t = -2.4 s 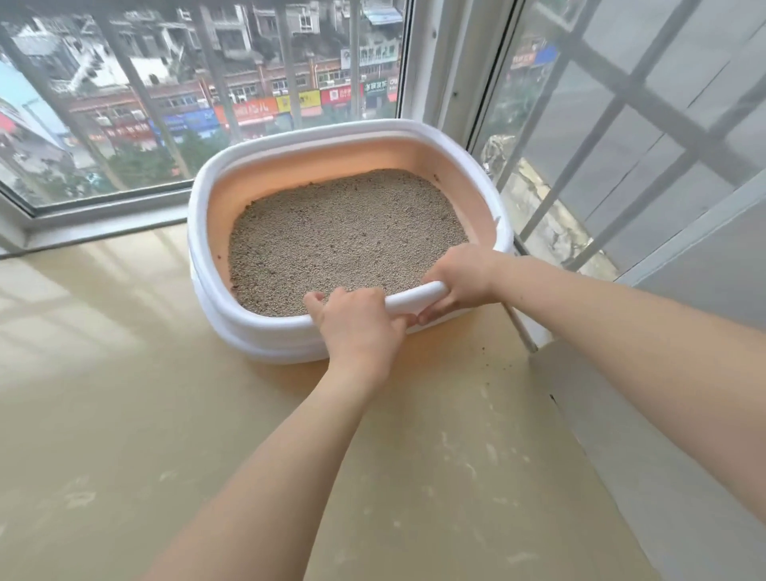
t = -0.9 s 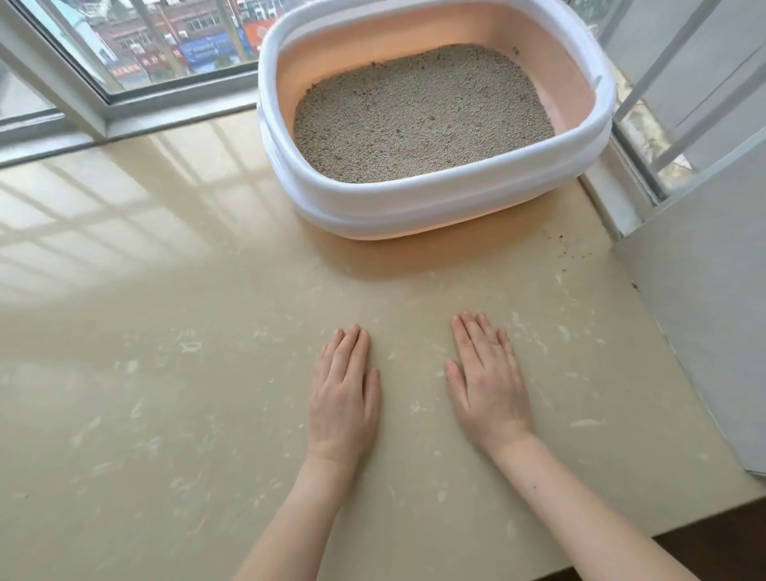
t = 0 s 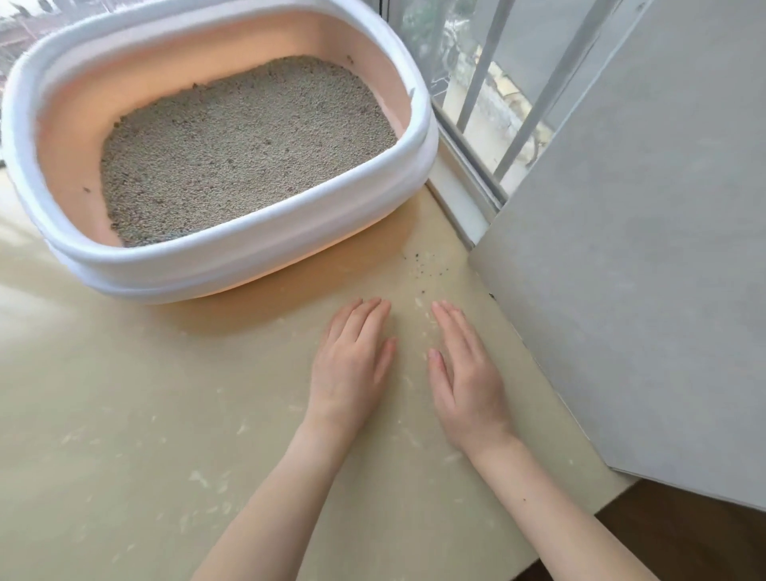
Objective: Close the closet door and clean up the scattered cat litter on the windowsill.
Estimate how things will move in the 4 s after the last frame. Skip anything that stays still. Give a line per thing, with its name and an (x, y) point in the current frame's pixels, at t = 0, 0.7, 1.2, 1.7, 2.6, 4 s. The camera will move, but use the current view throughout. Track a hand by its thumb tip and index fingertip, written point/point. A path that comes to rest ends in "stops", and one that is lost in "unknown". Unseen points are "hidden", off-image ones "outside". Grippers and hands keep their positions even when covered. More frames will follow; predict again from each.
small bunch of cat litter granules: (426, 268) (426, 268) (426, 268) (463, 352) (461, 349) hidden
left hand: (387, 337)/(380, 306) (422, 280)/(418, 288) (398, 284)/(400, 283) (398, 275)/(394, 284) (415, 244)/(410, 247) (417, 272)/(415, 268)
right hand: (434, 345)/(431, 302) (502, 302)/(461, 283) (472, 298)/(438, 281) (483, 294)/(427, 289) (479, 286)/(419, 283) unknown

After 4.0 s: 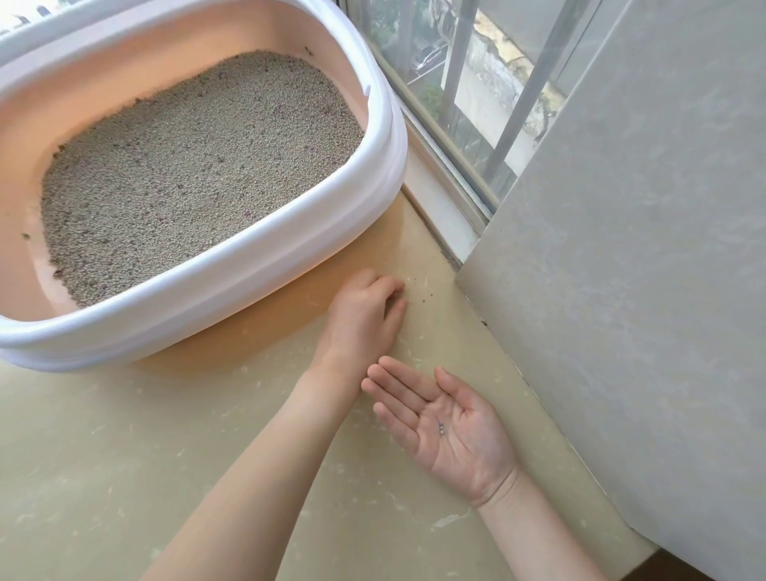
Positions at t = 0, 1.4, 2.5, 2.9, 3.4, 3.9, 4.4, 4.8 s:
left hand: (396, 301)/(394, 296) (363, 310)/(364, 315) (383, 285)/(398, 279) (391, 298)/(406, 290) (404, 297)/(425, 297) (399, 310)/(419, 301) (415, 311)/(403, 289) (405, 292)/(394, 302)

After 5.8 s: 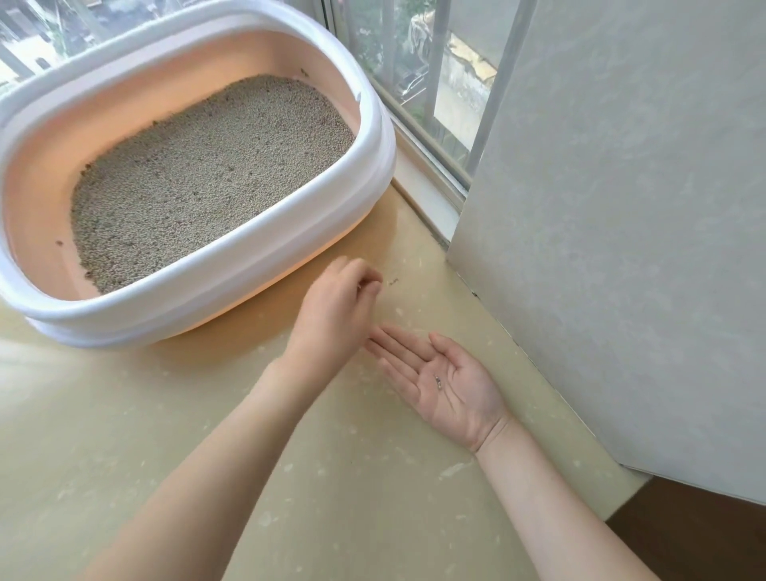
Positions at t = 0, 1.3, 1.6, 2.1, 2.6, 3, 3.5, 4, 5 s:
left hand: (372, 284)/(376, 285) (383, 275)/(382, 280) (370, 271)/(379, 266) (382, 280)/(386, 284) (382, 263)/(389, 272) (422, 352)/(426, 357) (431, 353)/(442, 347) (377, 281)/(378, 280) (317, 377)/(316, 387)

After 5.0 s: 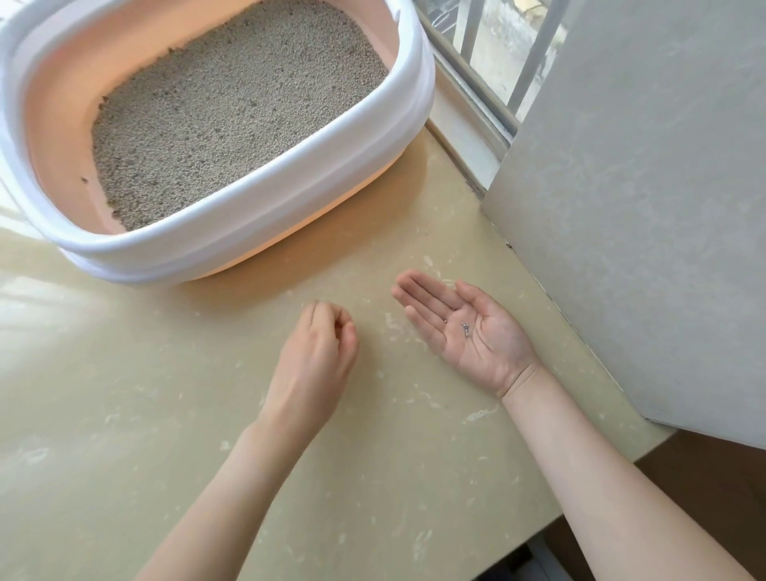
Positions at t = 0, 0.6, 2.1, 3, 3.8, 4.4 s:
small bunch of cat litter granules: (466, 329) (441, 341) hidden hidden hidden hidden
left hand: (346, 323)/(346, 332) (409, 335)/(403, 346) (496, 468)/(487, 464) unknown
right hand: (435, 290)/(401, 289) (415, 288)/(375, 287) (490, 391)/(425, 370) unknown

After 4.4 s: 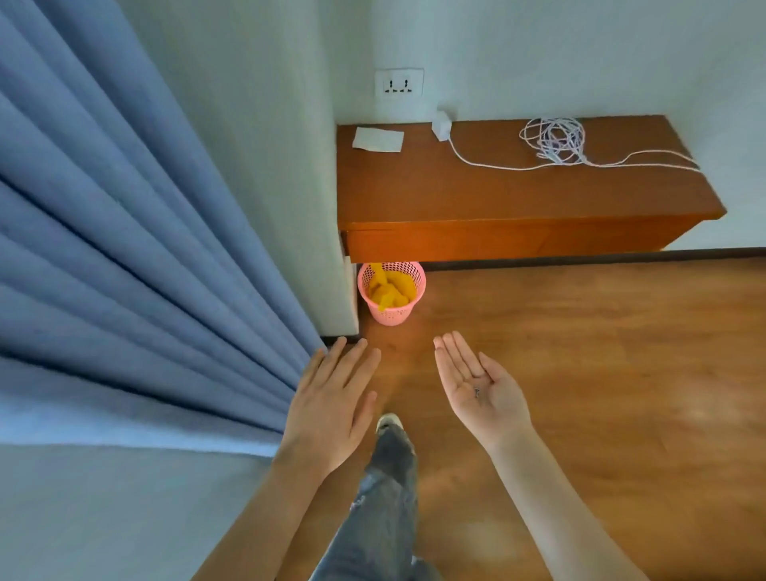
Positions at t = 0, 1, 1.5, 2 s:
left hand: (372, 389)/(372, 357) (372, 313)/(367, 301) (364, 318)/(360, 307) (366, 314)/(363, 308)
right hand: (474, 357)/(447, 341) (408, 277)/(397, 283) unknown

